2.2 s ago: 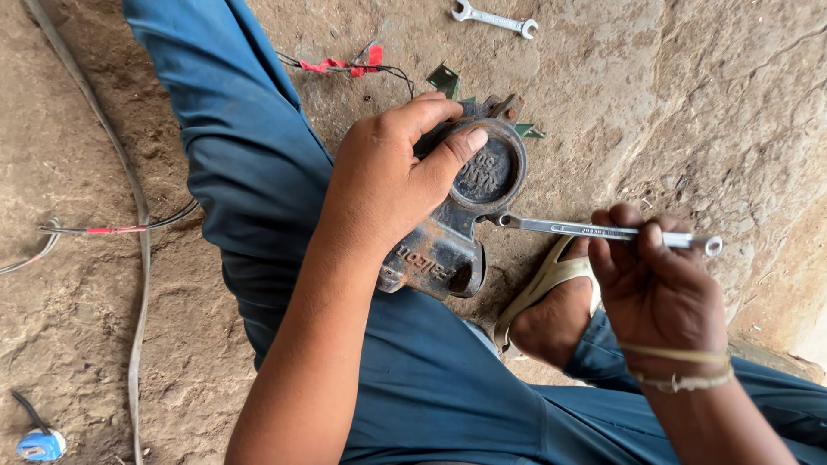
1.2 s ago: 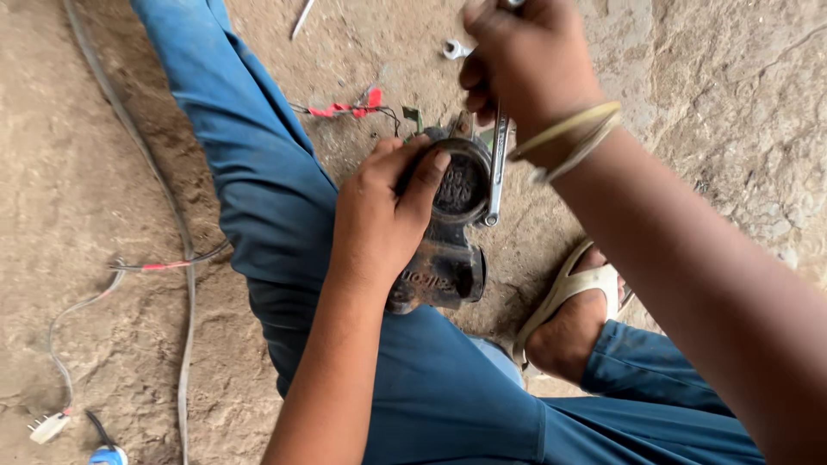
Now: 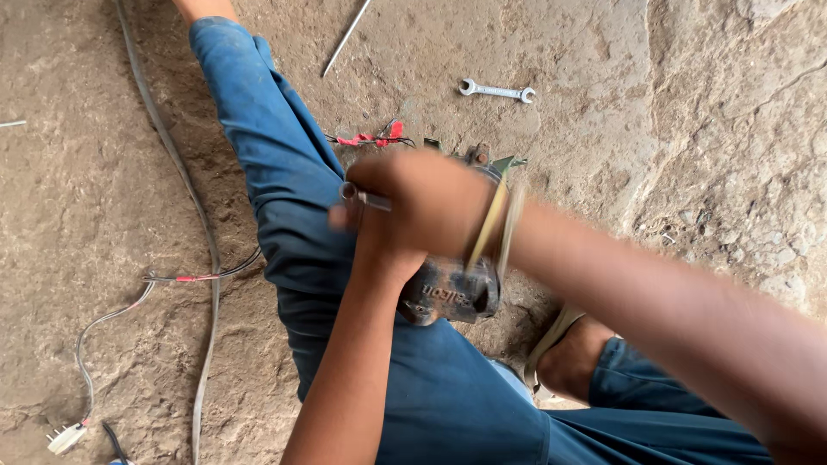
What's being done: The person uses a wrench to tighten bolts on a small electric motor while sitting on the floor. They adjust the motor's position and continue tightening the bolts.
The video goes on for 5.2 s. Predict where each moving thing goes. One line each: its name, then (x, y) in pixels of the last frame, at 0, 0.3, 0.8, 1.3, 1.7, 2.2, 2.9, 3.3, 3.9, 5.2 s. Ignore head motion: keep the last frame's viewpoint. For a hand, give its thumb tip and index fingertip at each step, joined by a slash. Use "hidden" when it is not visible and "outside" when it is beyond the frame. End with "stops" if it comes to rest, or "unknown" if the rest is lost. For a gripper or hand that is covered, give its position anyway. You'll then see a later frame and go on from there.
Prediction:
small dark electric pump motor: (455, 265) (465, 255) (479, 244) (478, 233) (488, 260) (478, 243) (483, 239) (486, 244) (477, 241) (475, 249)
long silver ring wrench: (407, 211) (405, 246) (516, 339) (489, 325) (471, 180) (582, 149) (593, 162) (610, 229) (592, 254) (569, 314)
left hand: (447, 200)/(429, 166) (470, 191)/(455, 165) (473, 207)/(453, 176) (472, 266)/(438, 215) (474, 263)/(453, 223) (471, 208)/(447, 179) (471, 202)/(450, 175) (477, 215)/(456, 185) stops
right hand: (351, 253)/(355, 231) (365, 312)/(359, 297) (485, 450)/(491, 430) (481, 407)/(457, 373) (393, 152)/(389, 126) (560, 87)/(590, 105) (534, 226)/(542, 216) (542, 251)/(559, 239) (530, 268)/(539, 253) (542, 280)/(543, 304)

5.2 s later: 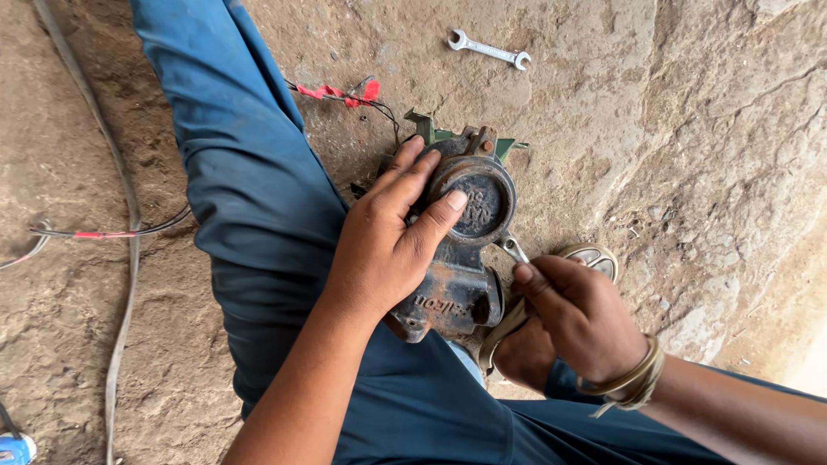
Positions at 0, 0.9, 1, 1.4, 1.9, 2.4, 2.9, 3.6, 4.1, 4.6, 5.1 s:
long silver ring wrench: (549, 307) (525, 322) (564, 292) (603, 252) (563, 309) (584, 291) (571, 301) (545, 320) (596, 245) (570, 264) (568, 270)
right hand: (524, 270)/(520, 294) (511, 247)/(495, 267) (498, 251)/(486, 246) (561, 246)/(557, 261) (543, 278)/(536, 301) (534, 274)/(523, 268) (539, 280)/(536, 296) (531, 290)/(515, 303) (519, 264)/(533, 262) (519, 278)/(515, 259) (509, 272)/(526, 268)

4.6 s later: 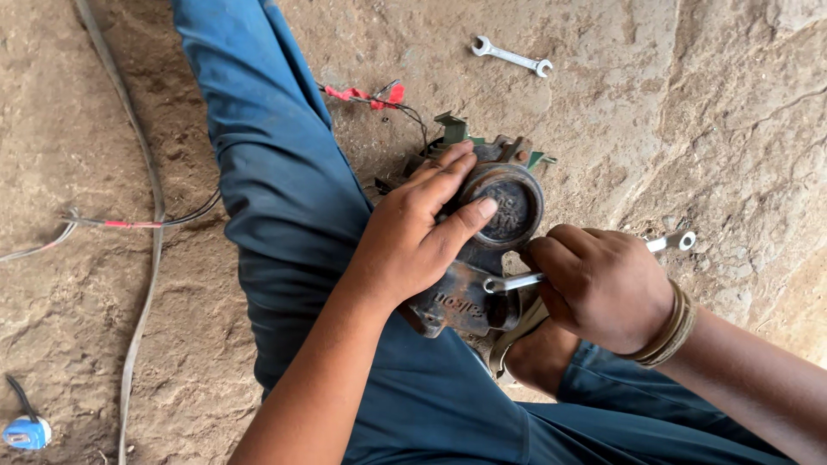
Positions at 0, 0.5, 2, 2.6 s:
long silver ring wrench: (589, 264) (586, 269) (560, 332) (612, 234)
right hand: (538, 276)/(535, 257) (528, 269)/(544, 267) (547, 284)/(527, 307) (553, 265)/(557, 265)

